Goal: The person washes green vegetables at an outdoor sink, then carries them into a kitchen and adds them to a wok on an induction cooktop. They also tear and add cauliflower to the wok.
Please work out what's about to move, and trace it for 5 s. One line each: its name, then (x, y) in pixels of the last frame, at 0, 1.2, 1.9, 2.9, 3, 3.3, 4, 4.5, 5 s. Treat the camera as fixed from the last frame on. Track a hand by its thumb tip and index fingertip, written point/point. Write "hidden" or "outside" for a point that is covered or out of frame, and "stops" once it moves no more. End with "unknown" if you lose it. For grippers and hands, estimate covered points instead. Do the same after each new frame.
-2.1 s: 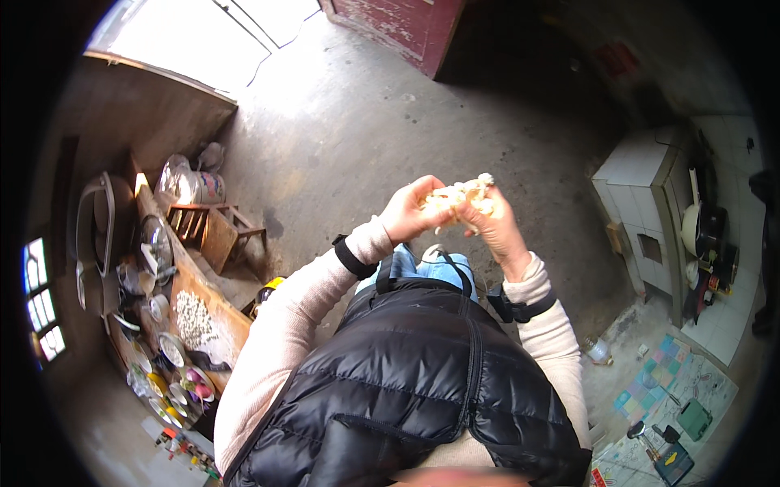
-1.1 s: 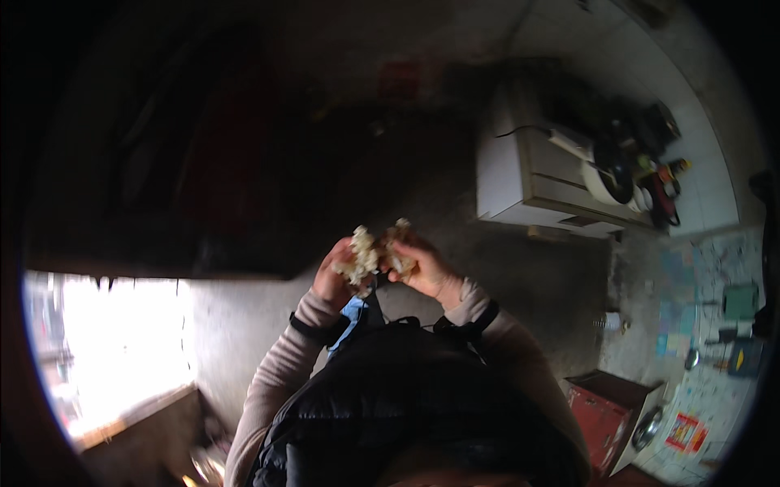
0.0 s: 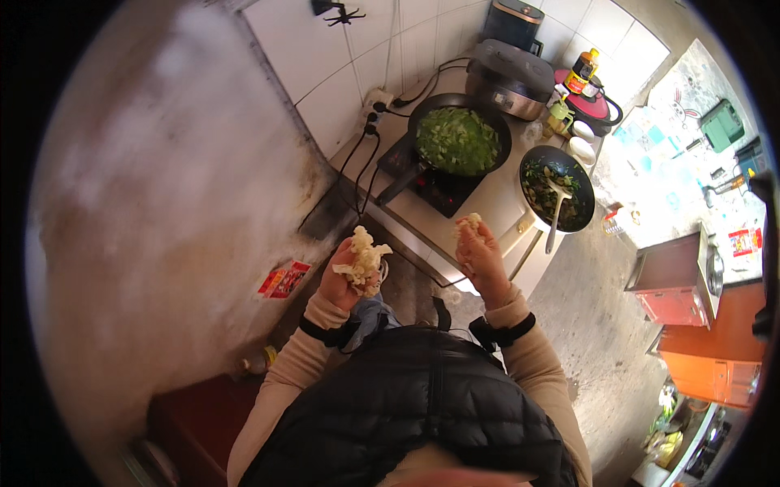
pale cauliflower clump: (364, 259) (349, 131) (351, 136) (434, 123) (433, 123) (435, 128) (441, 126) (437, 118) (436, 113)
left hand: (351, 248)/(363, 241) (350, 147)/(359, 149) (349, 147)/(359, 149) (441, 134)/(442, 136) (439, 132)/(440, 134) (441, 141)/(440, 147) (444, 135)/(444, 141) (438, 114)/(438, 121) (437, 101)/(437, 113)
right hand: (465, 225)/(459, 222) (480, 127)/(491, 134) (476, 136)/(480, 129) (475, 144)/(468, 146) (476, 145)/(469, 147) (436, 148)/(442, 139) (446, 139)/(447, 145) (476, 142)/(471, 147) (467, 144)/(479, 139)

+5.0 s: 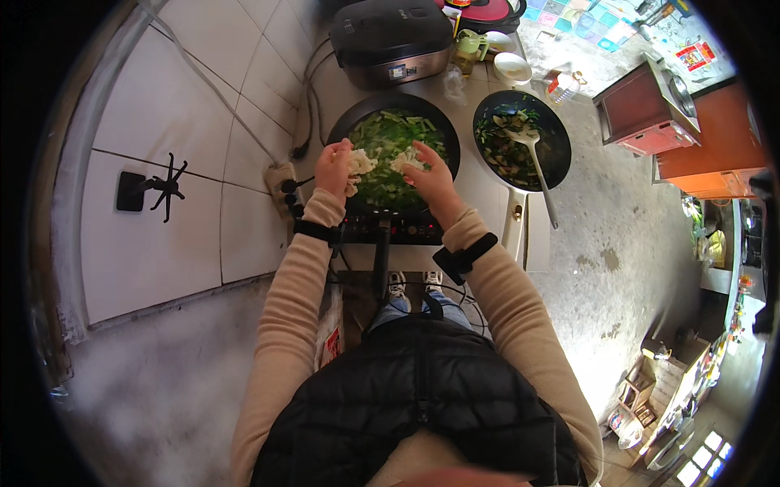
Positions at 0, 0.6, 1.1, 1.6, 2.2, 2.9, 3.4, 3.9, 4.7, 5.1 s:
pale cauliflower clump: (358, 167) (382, 172) (369, 163) (383, 172) (354, 163) (362, 159) (370, 171) (370, 171) hidden hidden
left hand: (343, 140)/(351, 149) (380, 163)/(381, 150) (368, 157)/(364, 149) (392, 162)/(391, 158) (362, 158)/(356, 149) (375, 158)/(371, 140) (402, 199)/(394, 190) (359, 176)/(359, 165) (540, 338)/(542, 337) (626, 290)/(627, 290)
right hand: (408, 162)/(414, 143) (398, 165)/(393, 162) (398, 166)/(402, 160) (395, 158)/(393, 163) (412, 160)/(412, 167) (423, 157)/(416, 156) (402, 188)/(397, 193) (401, 207)/(406, 199) (587, 342)/(587, 339) (648, 367)/(641, 363)

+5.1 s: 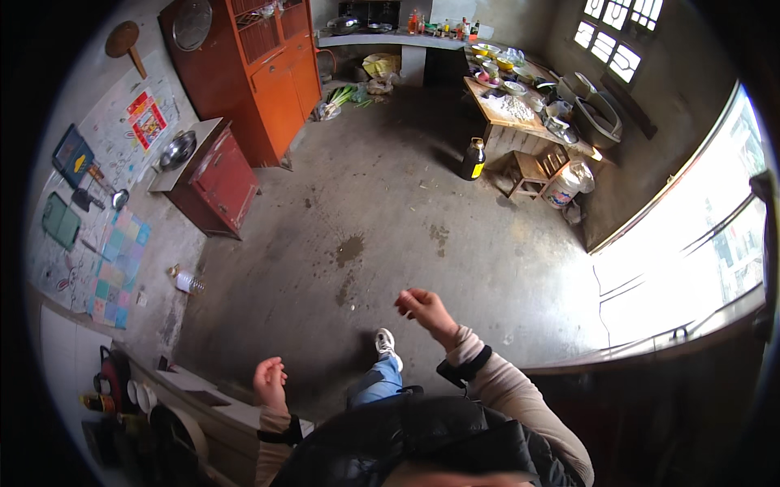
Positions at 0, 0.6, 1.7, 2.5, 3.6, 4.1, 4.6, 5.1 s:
left hand: (276, 365)/(277, 360) (354, 141)/(355, 137) (418, 60)/(418, 62) (472, 65)/(472, 70) (475, 72)/(476, 74) (469, 68)/(467, 69) (457, 70)/(457, 67) (456, 70)/(456, 68)
right hand: (402, 293)/(397, 305) (491, 162)/(489, 163) (452, 61)/(451, 62) (468, 68)/(467, 69) (468, 68)/(467, 69) (464, 69)/(462, 69) (451, 76)/(449, 76) (447, 77)/(441, 75)

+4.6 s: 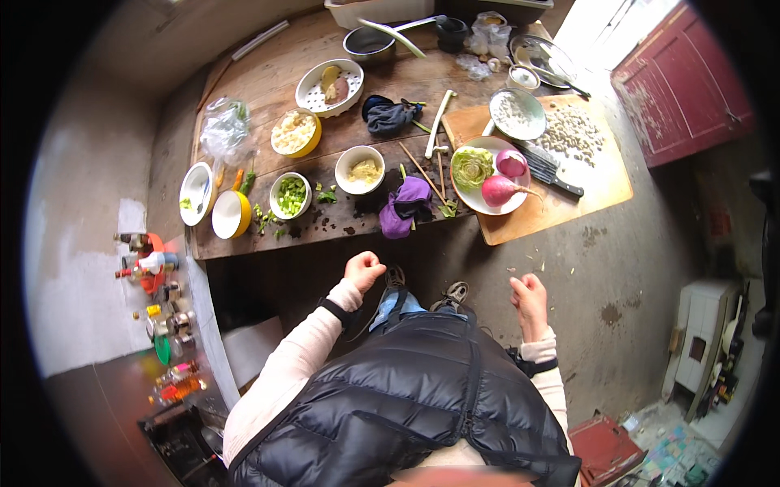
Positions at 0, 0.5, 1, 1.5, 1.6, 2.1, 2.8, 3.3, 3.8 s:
left hand: (384, 268)/(375, 268) (393, 271)/(386, 271) (441, 267)/(437, 263) (552, 270)/(554, 265) (571, 262)/(573, 258) (633, 228)/(632, 222) (653, 179)/(652, 178) (682, 194)/(680, 193) (692, 266)/(689, 264)
right hand: (512, 279)/(523, 286) (552, 287)/(558, 302) (584, 353)/(576, 365) (602, 388)/(600, 395) (610, 384)/(608, 390) (657, 332)/(661, 331) (701, 255)/(699, 252) (696, 316)/(695, 313) (679, 391)/(679, 389)

